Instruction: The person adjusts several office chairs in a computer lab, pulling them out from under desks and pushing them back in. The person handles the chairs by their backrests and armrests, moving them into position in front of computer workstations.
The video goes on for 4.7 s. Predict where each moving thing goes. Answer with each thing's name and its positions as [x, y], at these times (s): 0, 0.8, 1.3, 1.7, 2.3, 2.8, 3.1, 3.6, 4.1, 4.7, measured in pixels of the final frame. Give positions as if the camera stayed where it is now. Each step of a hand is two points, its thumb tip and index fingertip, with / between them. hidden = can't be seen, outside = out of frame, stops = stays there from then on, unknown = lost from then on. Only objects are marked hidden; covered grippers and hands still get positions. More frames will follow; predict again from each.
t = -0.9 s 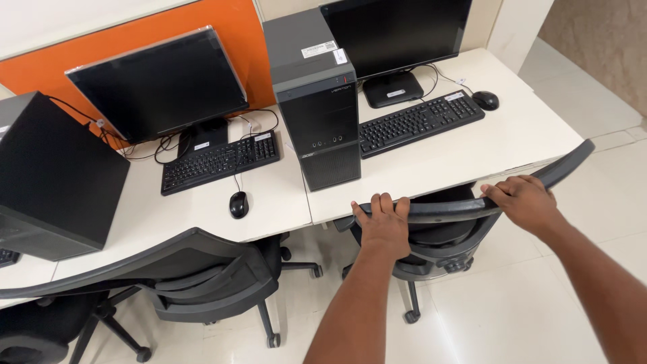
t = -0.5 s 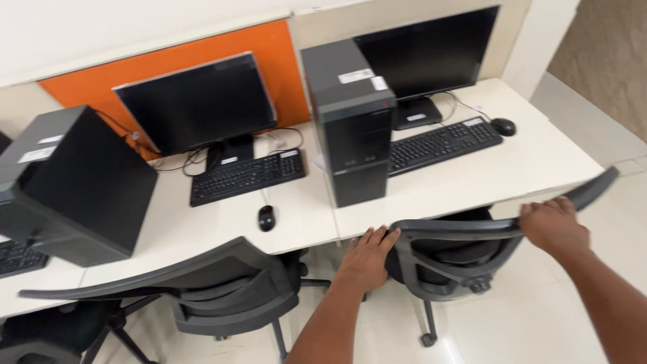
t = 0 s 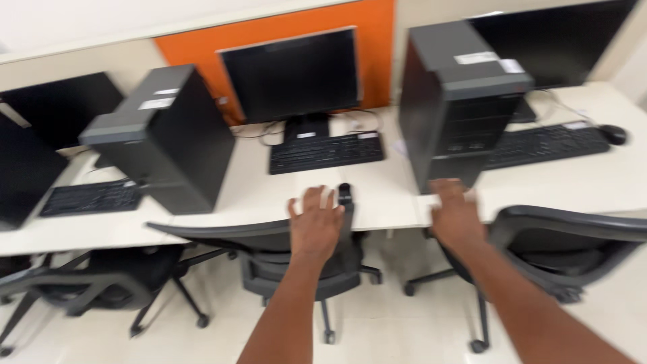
black mesh office chair: [288, 258] [314, 247] [276, 266] stops
black mesh office chair: [96, 283] [96, 283] [96, 283] [96, 283] [97, 275] [101, 277] [102, 275] [100, 270] [92, 269] [87, 274]
left hand: [338, 213]/[331, 195] [254, 249]/[271, 206] [111, 261]/[120, 233] outside outside outside outside/[11, 269] outside/[21, 258] outside/[18, 261] outside
right hand: [436, 209]/[438, 185] [346, 240]/[344, 202] [246, 212]/[247, 186] [148, 260]/[151, 238] [44, 284]/[47, 256] [35, 299]/[50, 271] [49, 291]/[64, 274] [64, 274]/[80, 259] [67, 275]/[82, 255] [5, 267]/[26, 244]

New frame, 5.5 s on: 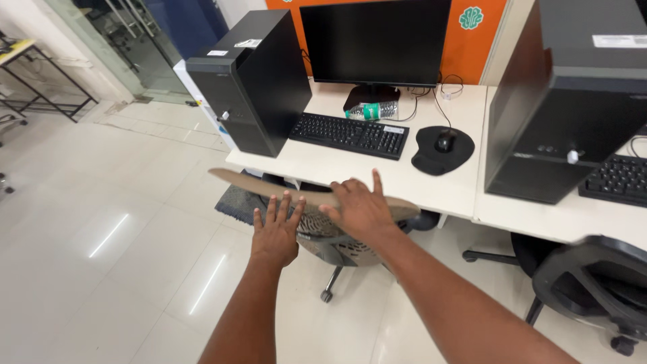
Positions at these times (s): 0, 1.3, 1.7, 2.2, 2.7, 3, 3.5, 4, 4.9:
brown perforated office chair: [329, 222] [331, 210] [325, 204] [323, 200] [320, 201] [319, 199] [320, 197] [305, 187] [305, 187]
left hand: [287, 236]/[301, 197] [297, 200]/[320, 168] [298, 198]/[317, 173] [297, 194]/[317, 171] [295, 195]/[314, 172] [293, 203]/[315, 171] [296, 208]/[318, 174] [246, 227]/[260, 203] [212, 277]/[222, 254]
right hand: [323, 208]/[335, 183] [347, 180]/[361, 193] [346, 172]/[359, 186] [345, 170]/[359, 184] [345, 174]/[356, 184] [336, 180]/[354, 171] [356, 210]/[362, 173] [348, 232]/[348, 195] [274, 267]/[271, 239]

